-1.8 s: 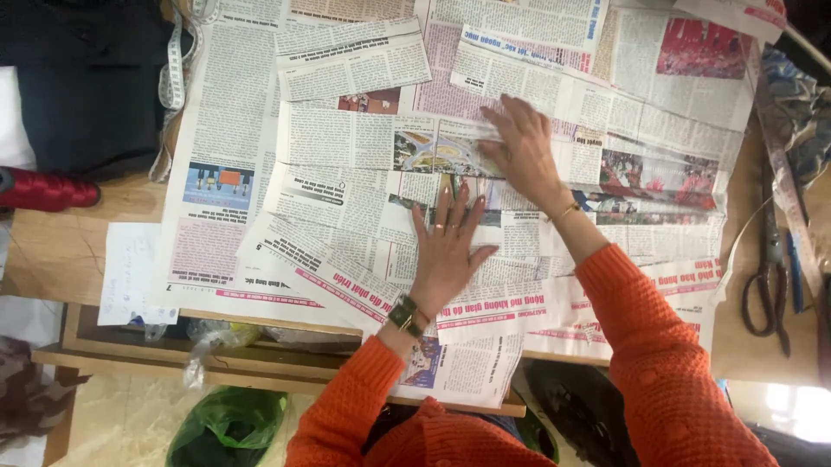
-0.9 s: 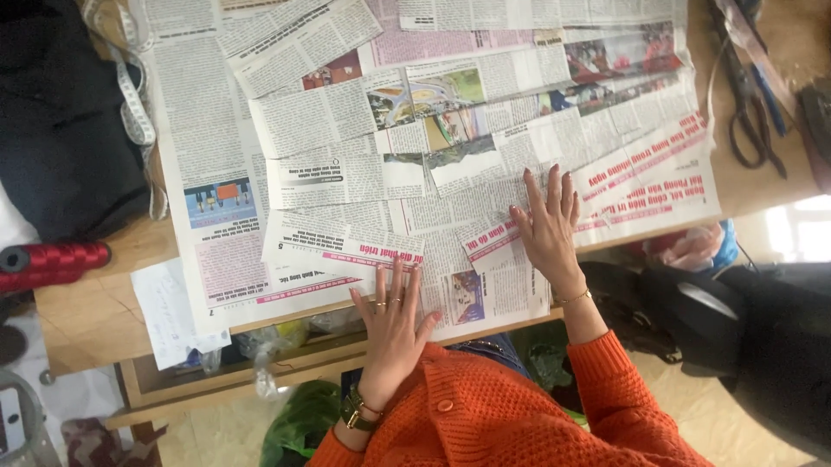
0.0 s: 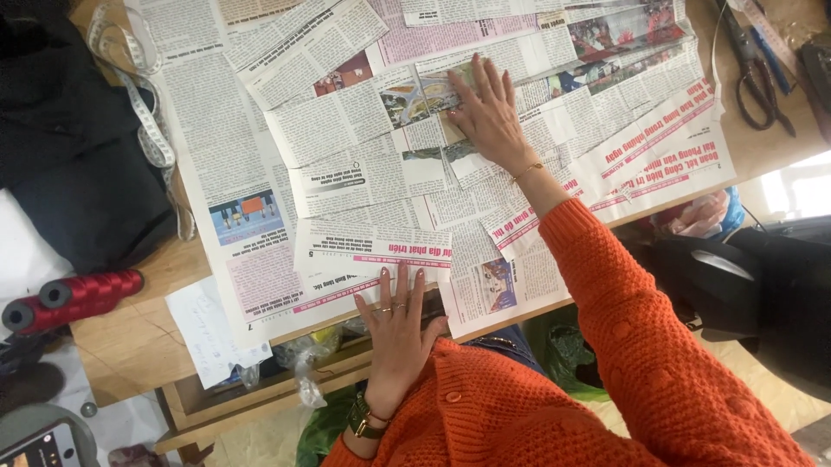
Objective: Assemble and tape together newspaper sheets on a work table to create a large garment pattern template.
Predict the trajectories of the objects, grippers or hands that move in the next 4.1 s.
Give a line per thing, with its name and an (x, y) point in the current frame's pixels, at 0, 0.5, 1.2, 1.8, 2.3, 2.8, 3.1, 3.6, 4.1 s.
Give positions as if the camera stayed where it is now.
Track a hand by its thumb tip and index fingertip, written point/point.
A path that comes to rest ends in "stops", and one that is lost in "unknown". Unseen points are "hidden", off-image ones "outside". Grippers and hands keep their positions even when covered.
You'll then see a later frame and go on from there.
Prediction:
long newspaper pattern piece slashed into fanned strips: (545, 93) (547, 90) (550, 88) (547, 87) (553, 85) (548, 92) (543, 93) (581, 81) (578, 83)
left hand: (448, 318)/(421, 270) (446, 316)/(425, 266) (449, 317)/(430, 265) (449, 317)/(429, 266) (449, 320)/(430, 267) (461, 322)/(443, 272) (504, 311)/(487, 262) (557, 136)/(536, 88) (555, 113)/(524, 76)
right hand: (445, 111)/(450, 67) (490, 177)/(498, 148) (449, 162)/(454, 152) (425, 103)/(430, 102) (418, 112)/(430, 97) (586, 72)/(608, 36) (629, 57)/(648, 17) (696, 51)/(701, 13) (661, 83)/(673, 36)

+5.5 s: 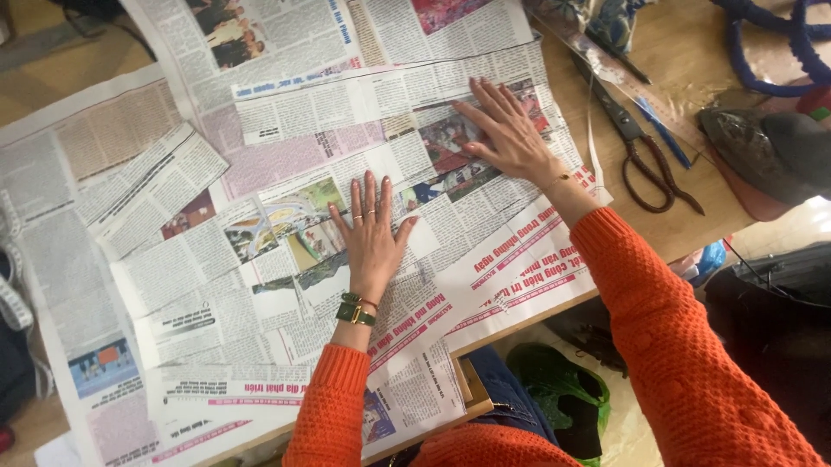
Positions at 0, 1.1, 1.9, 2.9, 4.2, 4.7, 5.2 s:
short newspaper pattern piece slashed into fanned strips: (188, 292) (188, 292) (188, 292) (208, 287) (216, 277) stops
left hand: (415, 216)/(385, 175) (407, 235)/(375, 191) (179, 242)/(159, 227) (192, 210)/(168, 203) (198, 199)/(185, 197) (222, 213)/(211, 202) (266, 260)/(251, 222)
right hand: (466, 149)/(454, 97) (430, 260)/(417, 212) outside/(298, 433) outside outside outside outside

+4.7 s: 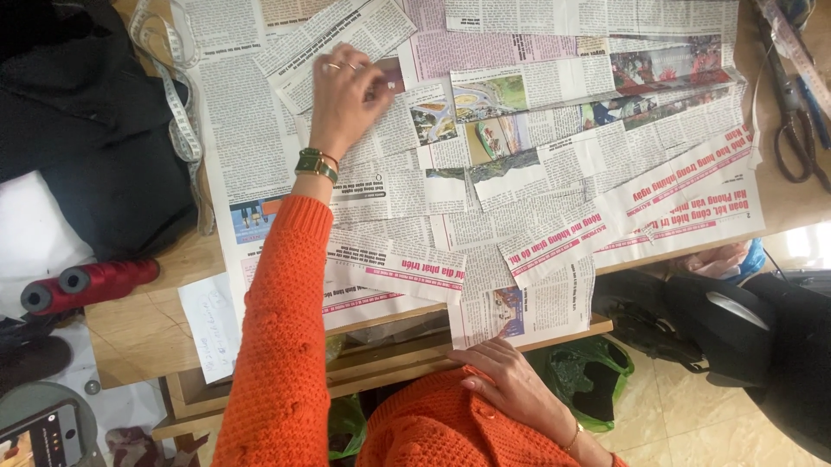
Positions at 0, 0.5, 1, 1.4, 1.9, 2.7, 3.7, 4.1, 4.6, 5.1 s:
short newspaper pattern piece slashed into fanned strips: (366, 158) (366, 159) (365, 158) (368, 156) (364, 154) (362, 156) (341, 181) (337, 181) (342, 180) (352, 177)
long newspaper pattern piece slashed into fanned strips: (591, 119) (591, 119) (591, 119) (591, 119) (591, 119) (591, 119) (558, 142) (560, 140) (572, 140) (591, 137)
left hand: (391, 91)/(383, 78) (419, 150)/(419, 106) (416, 140)/(413, 102) (419, 161)/(414, 124) (356, 80)/(336, 53) (274, 80)/(252, 78) (255, 95)/(238, 84) (255, 101)/(239, 84) (263, 96)/(249, 80) (278, 88)/(262, 71)
right hand: (462, 382)/(449, 357) (461, 384)/(446, 354) (461, 385)/(447, 357) (461, 386)/(446, 358) (463, 383)/(448, 357) (483, 294)/(478, 274) (735, 59)/(734, 60) (726, 58)/(735, 64) (731, 61)/(734, 61) (751, 62)/(752, 60)

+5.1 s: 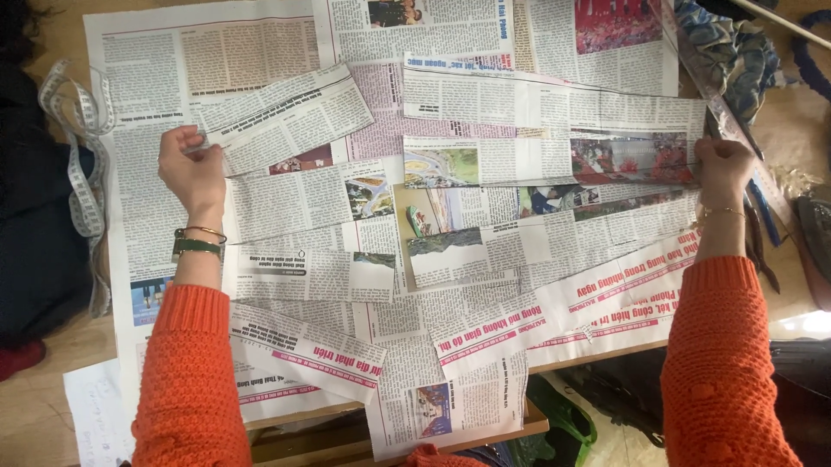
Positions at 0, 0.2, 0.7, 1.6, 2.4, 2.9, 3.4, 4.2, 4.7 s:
long newspaper pattern piece slashed into fanned strips: (548, 201) (565, 199) (560, 201) stops
left hand: (216, 146)/(198, 130) (216, 144)/(199, 129) (201, 248)/(183, 233) (232, 179)/(223, 167) (233, 177)/(222, 161) (235, 176)/(222, 160) (230, 198)/(211, 177) (238, 315)/(228, 300) (251, 321)/(218, 297)
right hand: (698, 145)/(699, 143) (721, 151)/(724, 143) (468, 164)/(464, 149) (361, 91)/(354, 91) (363, 203)/(364, 187) (377, 204)/(370, 199) (372, 267)/(362, 248) (394, 292)/(379, 280) (392, 294)/(378, 282)

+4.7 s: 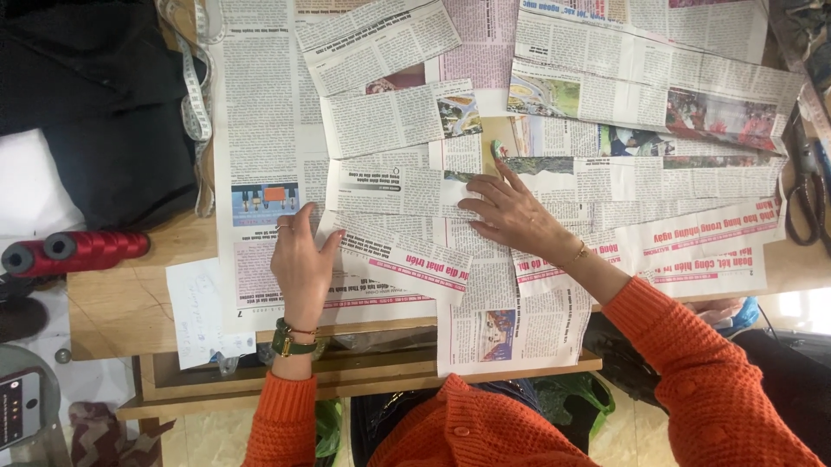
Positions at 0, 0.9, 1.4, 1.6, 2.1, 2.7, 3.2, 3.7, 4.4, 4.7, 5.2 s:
left hand: (340, 231)/(312, 206) (421, 154)/(389, 111) (420, 155)/(391, 110) (419, 155)/(390, 112) (420, 133)/(392, 92) (424, 106)/(403, 71) (438, 141)/(428, 89) (438, 135)/(438, 91) (434, 137)/(454, 114) (441, 166)/(448, 148) (483, 308)/(477, 256)
right hand: (468, 222)/(459, 207) (479, 218)/(472, 201) (479, 212)/(475, 196) (483, 200)/(482, 184) (504, 216)/(501, 199) (525, 238)/(524, 221) (527, 252)/(527, 234) (527, 264)/(527, 245) (520, 283)/(523, 263) (520, 286)/(522, 264) (511, 295)/(516, 278)

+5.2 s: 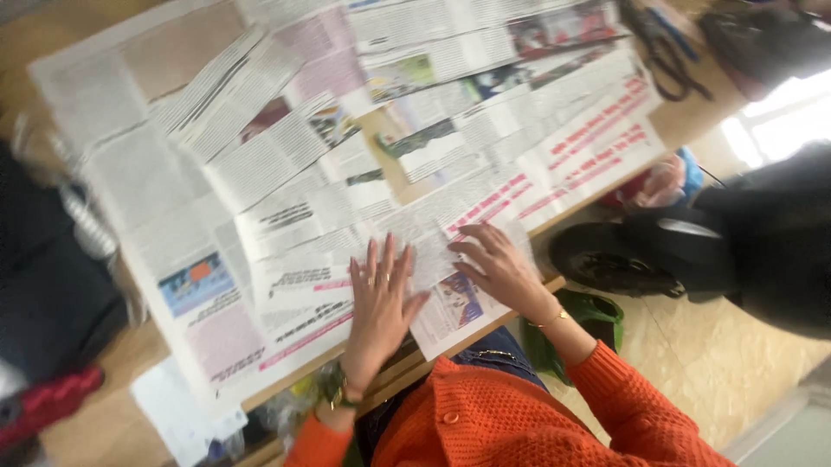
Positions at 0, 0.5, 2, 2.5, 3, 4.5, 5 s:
red tape dispenser with yellow roll: hidden hidden hidden hidden hidden (720, 152) (683, 139)
left hand: (432, 287)/(409, 243) (498, 327)/(486, 279) (595, 215)/(581, 197) unknown
right hand: (454, 263)/(450, 246) (494, 249)/(488, 231) outside outside unknown

